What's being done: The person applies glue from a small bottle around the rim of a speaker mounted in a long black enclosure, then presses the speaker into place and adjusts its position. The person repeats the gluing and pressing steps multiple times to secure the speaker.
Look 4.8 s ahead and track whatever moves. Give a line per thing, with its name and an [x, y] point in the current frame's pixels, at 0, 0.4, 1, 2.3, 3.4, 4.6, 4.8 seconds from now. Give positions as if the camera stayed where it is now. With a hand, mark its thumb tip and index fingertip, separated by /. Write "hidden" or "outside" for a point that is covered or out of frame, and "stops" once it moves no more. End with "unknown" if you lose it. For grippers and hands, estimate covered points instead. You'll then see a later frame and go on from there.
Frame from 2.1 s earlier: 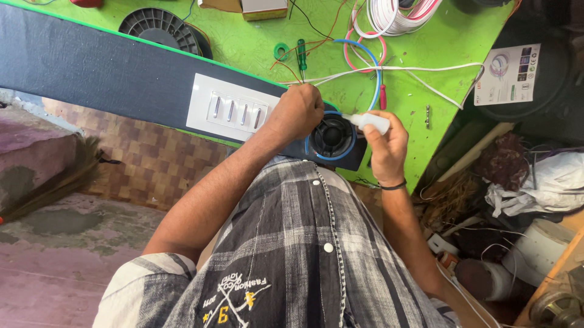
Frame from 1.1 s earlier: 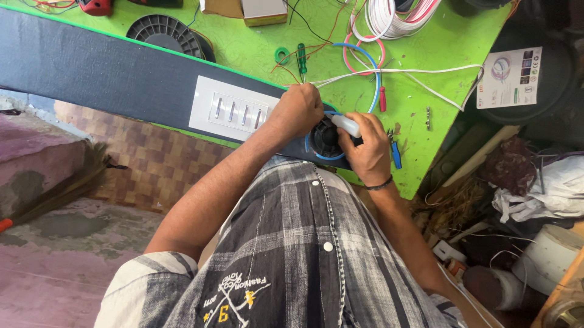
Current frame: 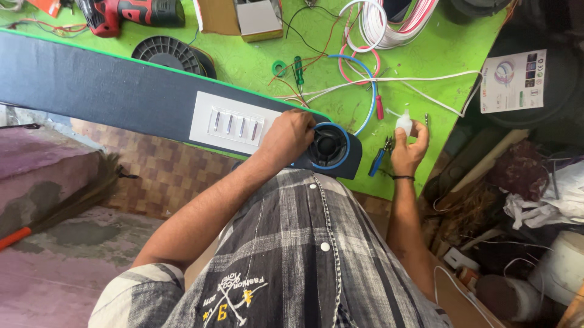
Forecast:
left hand: [311, 129]/[310, 127] [308, 131]/[304, 130] [309, 130]/[305, 127] [304, 136]/[299, 134] [295, 153]/[308, 143] [299, 135]/[292, 139] [298, 136]/[294, 129]
right hand: [399, 124]/[411, 119] [389, 131]/[408, 127] [326, 124]/[324, 117] [317, 123]/[312, 119] [322, 118]/[317, 114] [310, 119]/[305, 117] [308, 117]/[304, 117]

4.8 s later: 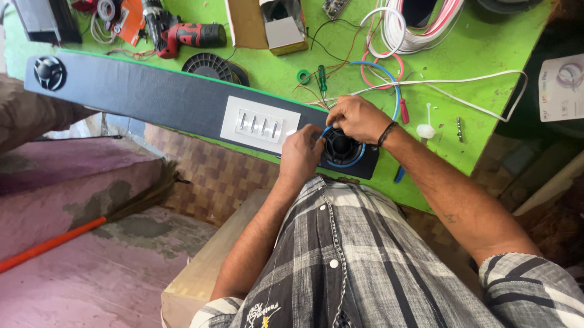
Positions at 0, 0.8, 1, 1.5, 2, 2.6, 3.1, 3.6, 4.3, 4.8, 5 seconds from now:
blue speaker rim ring: [343, 146] [342, 145] [342, 146] [341, 144] [341, 143] [344, 144] [347, 153] [337, 158] [333, 158] [330, 158] [324, 159]
left hand: [323, 141]/[319, 135] [320, 139]/[316, 146] [320, 139]/[315, 146] [320, 139]/[315, 145] [321, 138]/[315, 143] [322, 137]/[316, 142] [322, 152]/[319, 140] [307, 154]/[316, 146] [306, 161]/[311, 144] [305, 148]/[307, 145] [295, 150]/[301, 144]
right hand: [334, 124]/[331, 124] [336, 124]/[330, 124] [335, 123]/[330, 122] [339, 116]/[336, 114] [342, 120]/[339, 118] [325, 170]/[338, 160] [320, 170]/[325, 163] [315, 173]/[319, 168] [310, 177]/[316, 176] [301, 174]/[308, 170] [298, 169]/[305, 168]

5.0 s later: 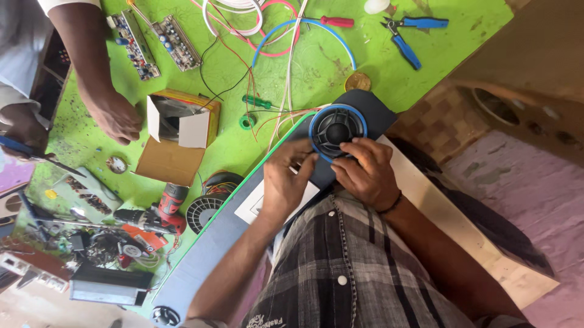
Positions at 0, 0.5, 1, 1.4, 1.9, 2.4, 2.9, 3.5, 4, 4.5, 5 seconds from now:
small white glue bottle: [376, 5] [376, 5] [376, 5] [425, 10] [364, 135] [342, 139] [338, 144] [338, 139] [338, 137] [346, 131] [336, 139]
blue speaker rim ring: [339, 132] [333, 136] [337, 128] [338, 126] [342, 122] [346, 117] stops
left hand: [312, 159]/[310, 149] [306, 166]/[308, 151] [322, 152]/[312, 142] [325, 149]/[315, 140] [322, 143]/[317, 138] [323, 137]/[319, 133] stops
right hand: [334, 166]/[337, 160] [336, 170]/[336, 167] [378, 32]/outside [414, 31]/[416, 5] [378, 139]/[365, 122] [355, 134]/[352, 119] [347, 137]/[345, 118] [346, 136]/[341, 117] [345, 133]/[340, 115] [354, 125]/[350, 109] [341, 138]/[336, 118]

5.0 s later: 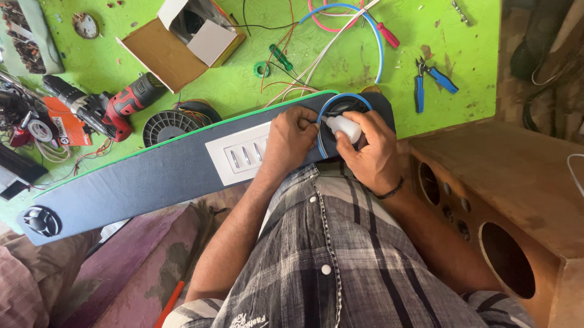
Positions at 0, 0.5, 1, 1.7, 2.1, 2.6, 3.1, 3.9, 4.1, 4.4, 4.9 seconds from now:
small white glue bottle: [345, 128] [346, 126] [379, 112] [361, 114] [360, 115] [373, 112] [396, 97] [403, 96] stops
blue speaker rim ring: [345, 120] [344, 120] [345, 121] [334, 120] [333, 122] [332, 122] [331, 121] [338, 118] stops
left hand: [315, 126]/[314, 123] [315, 126]/[314, 122] [316, 127]/[312, 121] [311, 131]/[308, 105] [304, 127]/[306, 110] [304, 120]/[303, 115] [306, 117]/[303, 120] stops
right hand: [338, 134]/[344, 114] [340, 128]/[345, 112] [380, 116]/[379, 101] [364, 116]/[357, 105] [362, 117]/[355, 105] [380, 115]/[370, 99] [387, 102]/[396, 88] [322, 149]/[328, 144] [324, 146]/[329, 149] [324, 146]/[330, 148] [315, 139]/[324, 149]

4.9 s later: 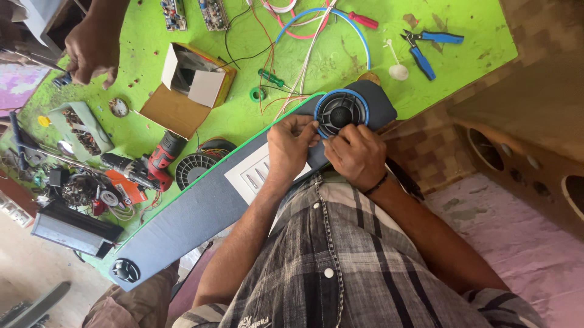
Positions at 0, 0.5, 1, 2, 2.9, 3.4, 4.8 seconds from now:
left hand: [315, 122]/[314, 123] [314, 122]/[313, 125] [308, 113]/[313, 108] [316, 121]/[309, 105] [326, 145]/[326, 137] [333, 145]/[328, 139] [340, 132]/[330, 132]
right hand: [324, 140]/[336, 148] [328, 144]/[334, 145] [327, 144]/[331, 142] [337, 145]/[338, 140] [345, 146]/[345, 140] [351, 150]/[348, 141] [376, 101]/[374, 85]

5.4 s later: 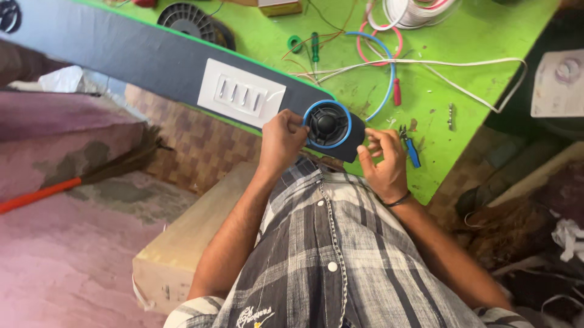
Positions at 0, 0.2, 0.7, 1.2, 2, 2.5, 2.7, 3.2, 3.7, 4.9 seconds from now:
small white glue bottle: [378, 145] [378, 145] [378, 145] [378, 145] [394, 136] [361, 155] [335, 144] [325, 136] [319, 134] [309, 133]
blue speaker rim ring: [327, 124] [327, 122] [329, 120] [330, 121] [333, 119] [335, 118] [336, 118] [340, 121] stops
left hand: [305, 128]/[300, 126] [306, 127]/[301, 123] [308, 125]/[302, 121] [308, 131]/[302, 123] [310, 127]/[307, 121] [311, 126]/[309, 120] [310, 127]/[308, 119] [313, 131]/[313, 126] [317, 132]/[317, 129] [316, 132]/[318, 128]
right hand: [359, 149]/[365, 133] [325, 151]/[329, 139] [311, 144]/[314, 142] [443, 110]/[443, 108] [393, 135]/[402, 122] [377, 156]/[368, 134] [350, 147]/[346, 124] [347, 132]/[349, 119] [341, 131]/[346, 116] [334, 128]/[337, 113]

